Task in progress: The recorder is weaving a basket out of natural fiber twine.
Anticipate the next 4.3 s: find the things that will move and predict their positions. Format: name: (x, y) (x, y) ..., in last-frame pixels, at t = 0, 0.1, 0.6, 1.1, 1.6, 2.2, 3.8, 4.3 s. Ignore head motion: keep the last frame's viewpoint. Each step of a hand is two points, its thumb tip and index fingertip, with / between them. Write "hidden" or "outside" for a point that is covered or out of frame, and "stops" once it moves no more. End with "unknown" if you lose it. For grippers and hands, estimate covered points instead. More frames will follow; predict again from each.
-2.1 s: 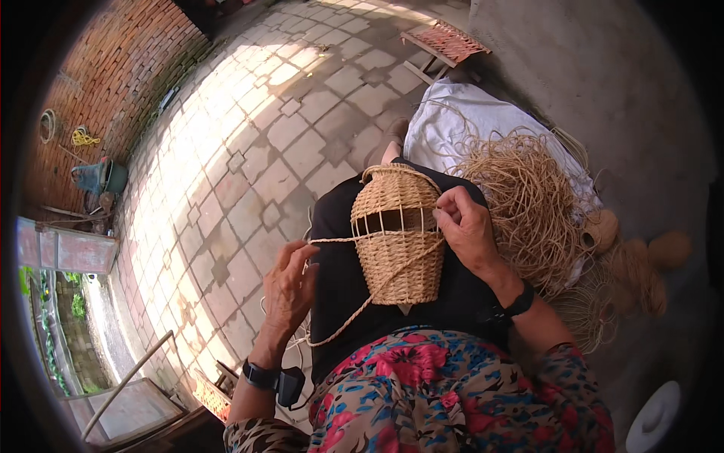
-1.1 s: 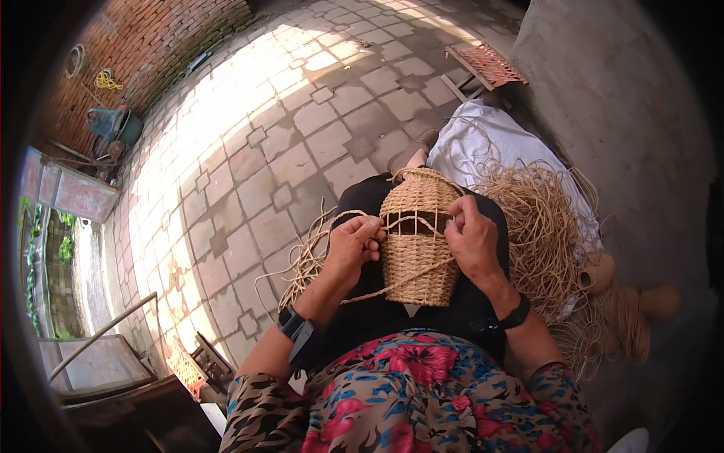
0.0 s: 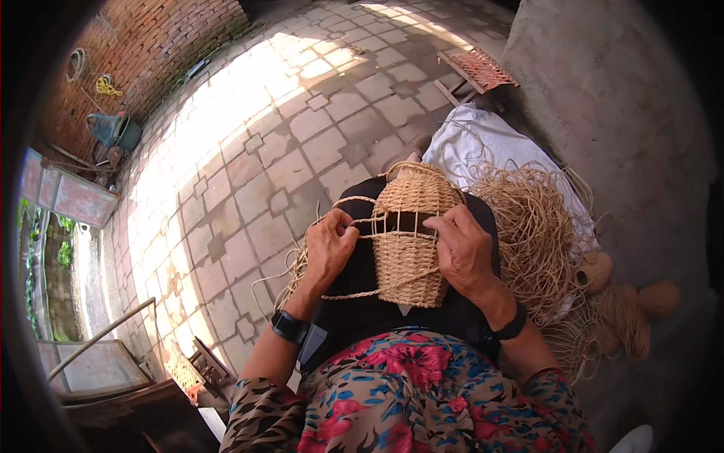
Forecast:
long twisted twine strand: (362, 222) (361, 224) (315, 241) (349, 234) (387, 215) (380, 218) (331, 207) (369, 221)
left hand: (349, 231)/(345, 225) (349, 233)/(346, 227) (220, 252)/(222, 251) (333, 228)/(335, 218) (379, 220)/(377, 226) (367, 217)/(363, 224) (282, 212)/(281, 220) (369, 231)/(369, 219)
right hand: (446, 235)/(434, 226) (438, 241)/(427, 234) (460, 226)/(462, 215) (463, 228)/(463, 220) (461, 231)/(462, 226) (466, 230)/(469, 227) (470, 225)/(474, 216) (469, 227)/(472, 218)

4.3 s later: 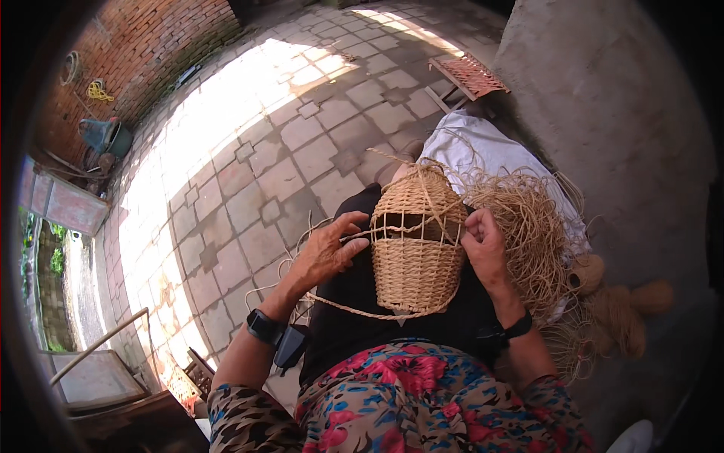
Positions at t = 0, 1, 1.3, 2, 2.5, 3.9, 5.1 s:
long twisted twine strand: (364, 232) (376, 238) (382, 238) (347, 221) (372, 190) (340, 253) (359, 211)
left hand: (364, 241)/(364, 229) (365, 236)/(365, 234) (370, 235)/(373, 237) (370, 230)/(370, 236) (383, 232)/(365, 203) (215, 293)/(202, 295) (378, 232)/(366, 226)
right hand: (464, 234)/(467, 226) (449, 234)/(444, 219) (452, 226)/(456, 219) (457, 238)/(462, 235) (458, 240)/(462, 237) (430, 226)/(435, 213) (454, 238)/(459, 236)

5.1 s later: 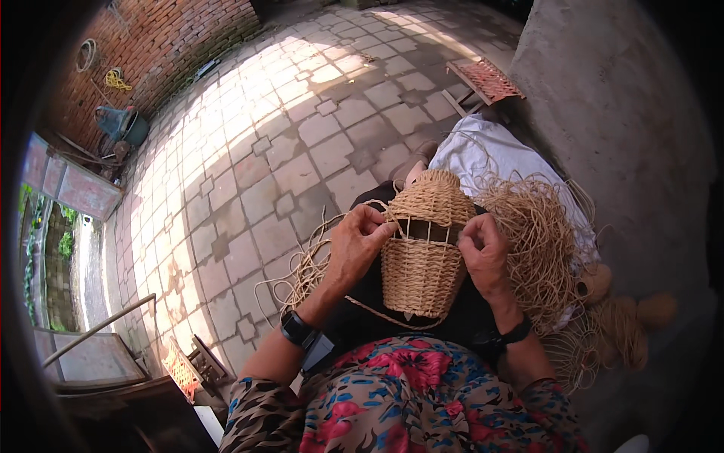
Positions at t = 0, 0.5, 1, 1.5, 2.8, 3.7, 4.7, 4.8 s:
woven vase-shaped basket: (425, 242) (424, 242) (421, 243) (427, 242) (429, 248) (419, 242) (463, 241) (467, 241)
long twisted twine strand: (374, 204) (374, 216) (348, 219) (328, 259) (369, 193) (302, 256) (350, 244) (351, 246)
left hand: (391, 226)/(380, 220) (389, 232)/(382, 239) (317, 220)/(311, 220) (201, 306)/(191, 305) (407, 235)/(393, 219) (189, 299)/(179, 292) (410, 269)/(408, 259) (411, 273)/(411, 261)
right hand: (465, 235)/(469, 233) (458, 241)/(461, 237) (459, 238)/(463, 236) (473, 233)/(479, 231) (455, 237)/(457, 233) (465, 232)/(467, 233) (515, 239)/(521, 240) (519, 240)/(524, 241)

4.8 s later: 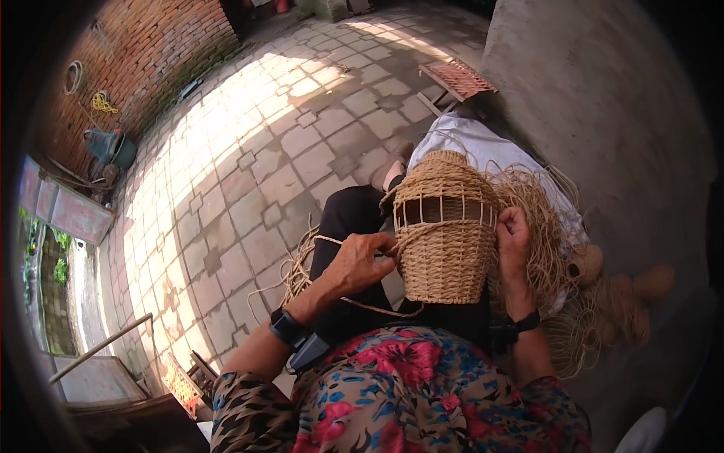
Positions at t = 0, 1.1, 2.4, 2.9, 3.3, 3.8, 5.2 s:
woven vase-shaped basket: (445, 226) (397, 225) (401, 234) (397, 225) stops
long twisted twine strand: (331, 239) (302, 248) stops
long twisted twine strand: (379, 310) (431, 222) (416, 206) (415, 247) (343, 217) (381, 217) (339, 212)
left hand: (392, 261)/(392, 251) (376, 219)/(379, 204) (390, 201)/(393, 178) (390, 222)/(404, 191) (305, 214)/(306, 203) (366, 222)/(363, 214) (297, 183)/(307, 193)
right hand: (496, 221)/(501, 221) (451, 220)/(452, 217) (427, 227)/(421, 207) (417, 213)/(420, 215) (458, 203)/(458, 208) (445, 215)/(447, 212) (434, 221)/(436, 212)

